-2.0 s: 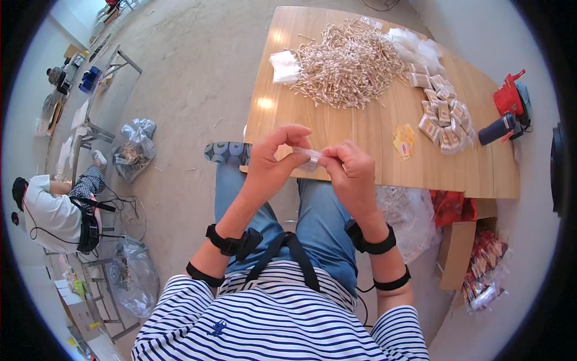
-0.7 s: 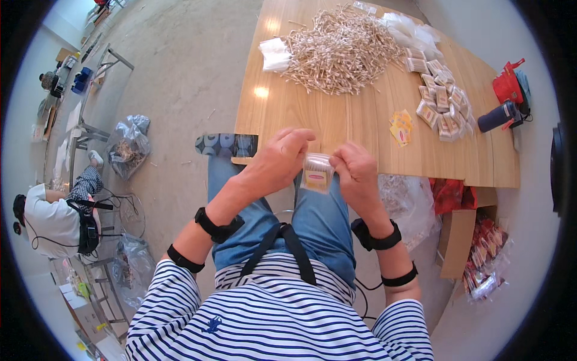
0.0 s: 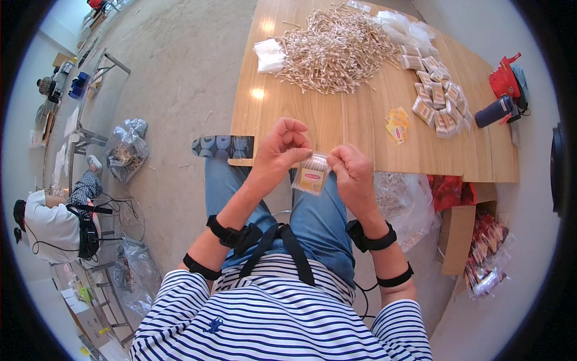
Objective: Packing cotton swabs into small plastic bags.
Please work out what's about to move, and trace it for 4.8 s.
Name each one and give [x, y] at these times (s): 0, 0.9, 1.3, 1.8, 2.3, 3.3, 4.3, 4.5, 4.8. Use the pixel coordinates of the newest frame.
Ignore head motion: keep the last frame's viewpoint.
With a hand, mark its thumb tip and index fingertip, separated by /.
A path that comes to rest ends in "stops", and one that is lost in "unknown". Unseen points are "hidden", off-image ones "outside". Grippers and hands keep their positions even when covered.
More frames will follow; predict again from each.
small labeled bag filled with cotton swabs: [311, 175] [318, 171] [326, 167] [320, 171] [336, 159] hidden hidden hidden hidden
empty clear plastic bag: hidden hidden hidden hidden hidden [272, 54] [284, 124] [267, 143] [203, 159]
left hand: [307, 154]/[305, 132] [313, 155]/[322, 139] [298, 159]/[299, 134] [320, 178]/[327, 165] [314, 173]/[317, 158] [263, 75]/[264, 64] [291, 137]/[290, 135] [264, 165]/[255, 159] [230, 168]/[230, 162]
right hand: [330, 160]/[333, 162] [325, 158]/[328, 159] [342, 160]/[341, 162] [330, 159]/[336, 155] [340, 148]/[348, 152] [443, 104]/[441, 109] [308, 131]/[307, 125] [280, 140]/[281, 120] [233, 156]/[230, 140]

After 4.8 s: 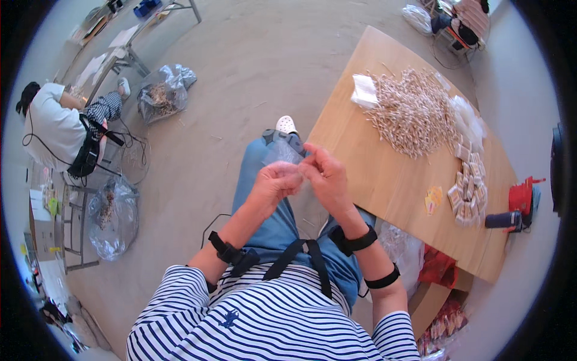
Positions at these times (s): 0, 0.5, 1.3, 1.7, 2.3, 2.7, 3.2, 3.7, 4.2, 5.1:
empty clear plastic bag: [283, 155] [238, 129] [262, 133] [282, 143] [277, 143] stops
small pile of yellow paper labels: [434, 199] [434, 199] [434, 199] [434, 199] [434, 199] [434, 199] [429, 197] [422, 200] stops
left hand: [296, 174]/[297, 168] [249, 132]/[245, 137] [278, 143]/[274, 137] [295, 151]/[290, 146] [304, 177]/[300, 168] [348, 157]/[353, 132] [366, 157]/[370, 128] [345, 192]/[352, 164] [344, 175]/[350, 150] [344, 158]/[343, 157]
right hand: [305, 165]/[307, 148] [285, 144]/[293, 134] [297, 145]/[303, 131] [338, 170]/[342, 164] [383, 177]/[396, 164] [397, 178]/[408, 171] [409, 200]/[432, 194] [402, 204]/[426, 196] [392, 195]/[409, 185] [392, 164]/[395, 164]

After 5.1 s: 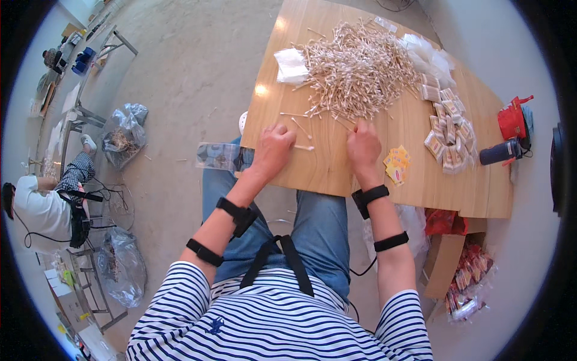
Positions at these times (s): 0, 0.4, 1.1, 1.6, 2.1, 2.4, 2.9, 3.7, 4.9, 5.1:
small bunch of cotton swabs: [298, 138] [300, 157] [303, 168] [298, 165] [303, 164] hidden hidden [298, 159] stops
left hand: [291, 144]/[290, 143] [289, 158]/[293, 151] [301, 208]/[302, 165] [300, 204]/[297, 162] [298, 207]/[299, 161] unknown
right hand: [350, 131]/[353, 130] [311, 160]/[310, 159] [306, 140]/[307, 137] [304, 127]/[304, 126] [349, 130]/[350, 129] [324, 149]/[325, 148] [323, 155]/[324, 152] [310, 117]/[314, 112] [337, 130]/[340, 132] [341, 133]/[343, 134]

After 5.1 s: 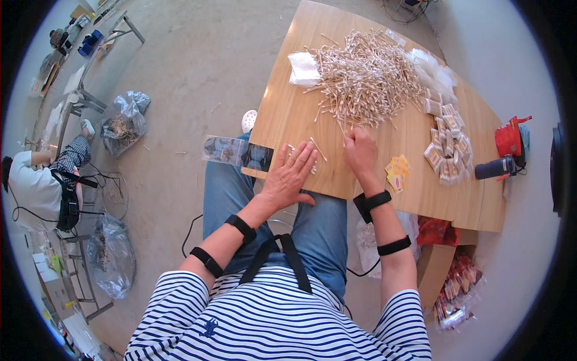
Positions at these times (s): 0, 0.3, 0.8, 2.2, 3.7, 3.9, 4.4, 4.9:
right hand: [346, 139]/[348, 140] [332, 152]/[336, 150] [323, 155]/[324, 153] [319, 140]/[323, 134] [343, 132]/[346, 133] [350, 131]/[351, 134] [333, 143]/[334, 142] [339, 139]/[340, 138]

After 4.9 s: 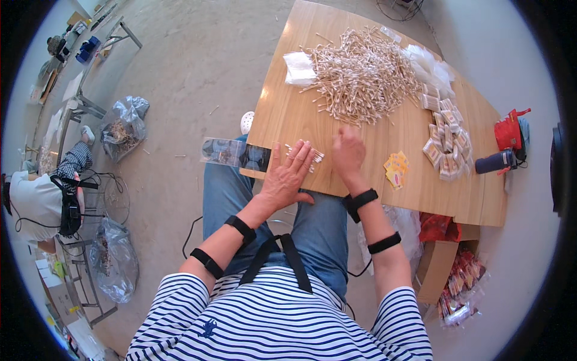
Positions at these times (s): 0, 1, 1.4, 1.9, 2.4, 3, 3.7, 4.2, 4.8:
left hand: [309, 204]/[310, 151] [309, 204]/[312, 149] [317, 184]/[309, 145] [291, 137]/[296, 126] [292, 131]/[298, 122] unknown
right hand: [336, 138]/[337, 137] [319, 150]/[317, 146] [322, 163]/[326, 142] [291, 194]/[318, 145] [296, 197]/[318, 147] [296, 196]/[320, 147] [296, 193]/[316, 145] [312, 169]/[327, 141] [295, 195]/[314, 145]

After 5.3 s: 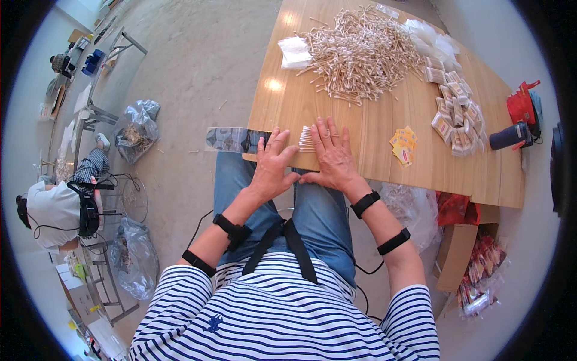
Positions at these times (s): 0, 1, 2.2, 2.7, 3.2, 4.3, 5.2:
left hand: [296, 177]/[297, 148] [303, 169]/[298, 141] [306, 159]/[301, 134] [305, 157]/[301, 131] [313, 124]/[309, 106] [304, 169]/[316, 126] [303, 167]/[308, 128]
right hand: [302, 182]/[315, 126] [301, 179]/[315, 126] [302, 179]/[314, 126] [302, 178]/[316, 126] [302, 174]/[317, 125] stops

